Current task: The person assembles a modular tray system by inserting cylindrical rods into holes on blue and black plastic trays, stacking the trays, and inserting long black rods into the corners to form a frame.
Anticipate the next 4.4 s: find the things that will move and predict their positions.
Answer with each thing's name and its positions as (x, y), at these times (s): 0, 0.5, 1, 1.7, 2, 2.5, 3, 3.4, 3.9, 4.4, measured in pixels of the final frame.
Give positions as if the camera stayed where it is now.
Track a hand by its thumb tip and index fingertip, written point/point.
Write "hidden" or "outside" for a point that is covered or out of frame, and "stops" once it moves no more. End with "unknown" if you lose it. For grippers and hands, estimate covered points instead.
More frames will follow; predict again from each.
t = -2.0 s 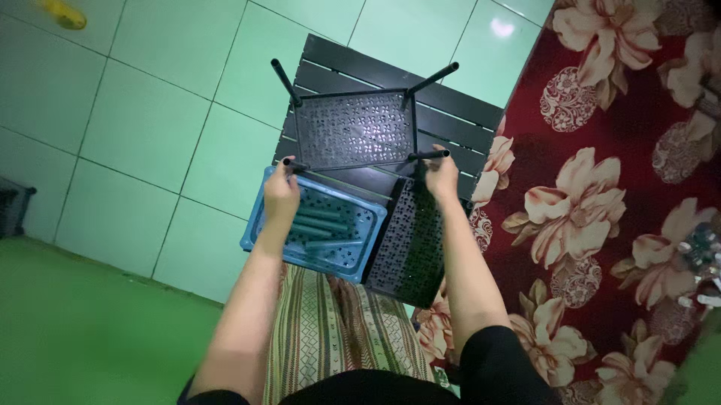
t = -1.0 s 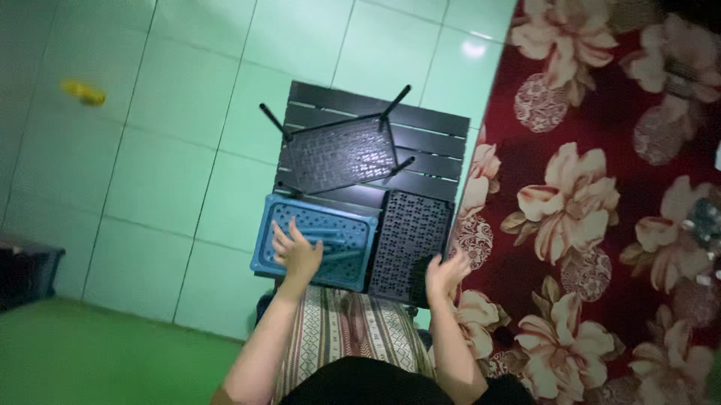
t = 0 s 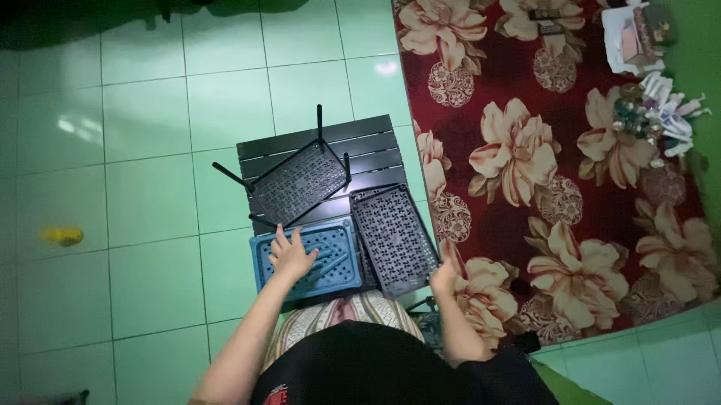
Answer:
black perforated tray: (395, 240) (391, 196) (339, 210) (317, 146) (331, 153) stops
left hand: (317, 252)/(297, 228) (289, 203)/(306, 199) (263, 212)/(268, 205) (268, 205)/(269, 192) (283, 208)/(282, 202) (302, 219)/(296, 210) (302, 216)/(299, 208) (299, 214)/(298, 209) (297, 206)/(304, 209) (297, 206)/(304, 209)
right hand: (445, 245)/(449, 238) (461, 208)/(460, 200) (405, 183)/(402, 177) (387, 131)/(390, 123) stops

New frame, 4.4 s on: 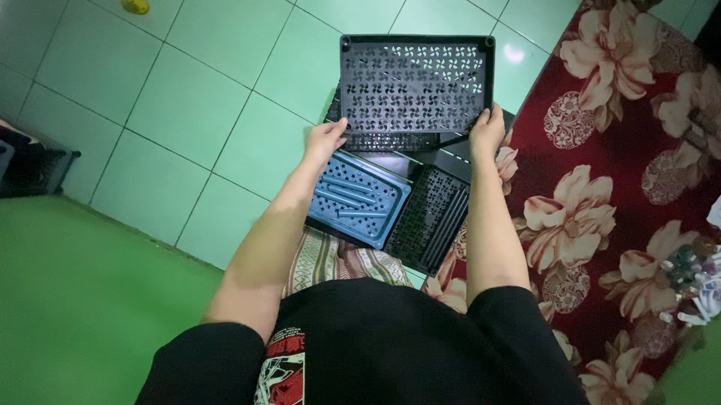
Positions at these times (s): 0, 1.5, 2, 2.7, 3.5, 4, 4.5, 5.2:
black perforated tray: (416, 87) (405, 74) (406, 76) stops
left hand: (343, 120)/(347, 127) (360, 126)/(362, 122) (360, 126)/(365, 121) (360, 126)/(363, 122) (361, 132)/(360, 126) (328, 139)/(329, 124) (339, 136)/(342, 125) (340, 137)/(339, 124)
right hand: (488, 109)/(491, 101) (462, 129)/(467, 128) (462, 131)/(468, 124) (481, 123)/(468, 124) (473, 115)/(464, 123) (350, 127)/(352, 112) (335, 130)/(337, 118) (338, 129)/(336, 118)

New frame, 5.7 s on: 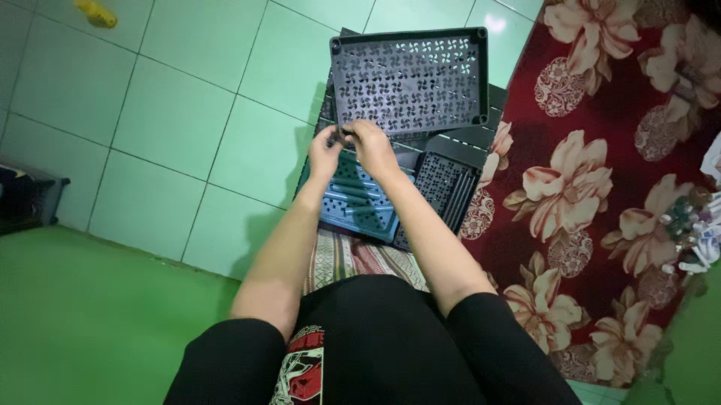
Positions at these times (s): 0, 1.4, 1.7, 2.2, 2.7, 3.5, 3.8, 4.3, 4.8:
black perforated tray: (410, 82) (408, 82) (410, 83) (409, 90) (402, 101) (407, 89) (407, 77) (405, 74) (397, 79)
left hand: (344, 140)/(342, 128) (341, 140)/(335, 133) (340, 139)/(336, 132) (337, 145)/(331, 132) (325, 59)/(318, 44) (328, 63)/(327, 52) (322, 82)/(318, 74) (340, 125)/(333, 111) (335, 136)/(328, 117)
right hand: (351, 138)/(348, 128) (349, 137)/(348, 129) (349, 136)/(348, 130) (350, 137)/(346, 128) (359, 160)/(378, 154) (382, 143)/(379, 141) (405, 128)/(393, 130) (434, 112)/(429, 119) (400, 150)/(409, 146)

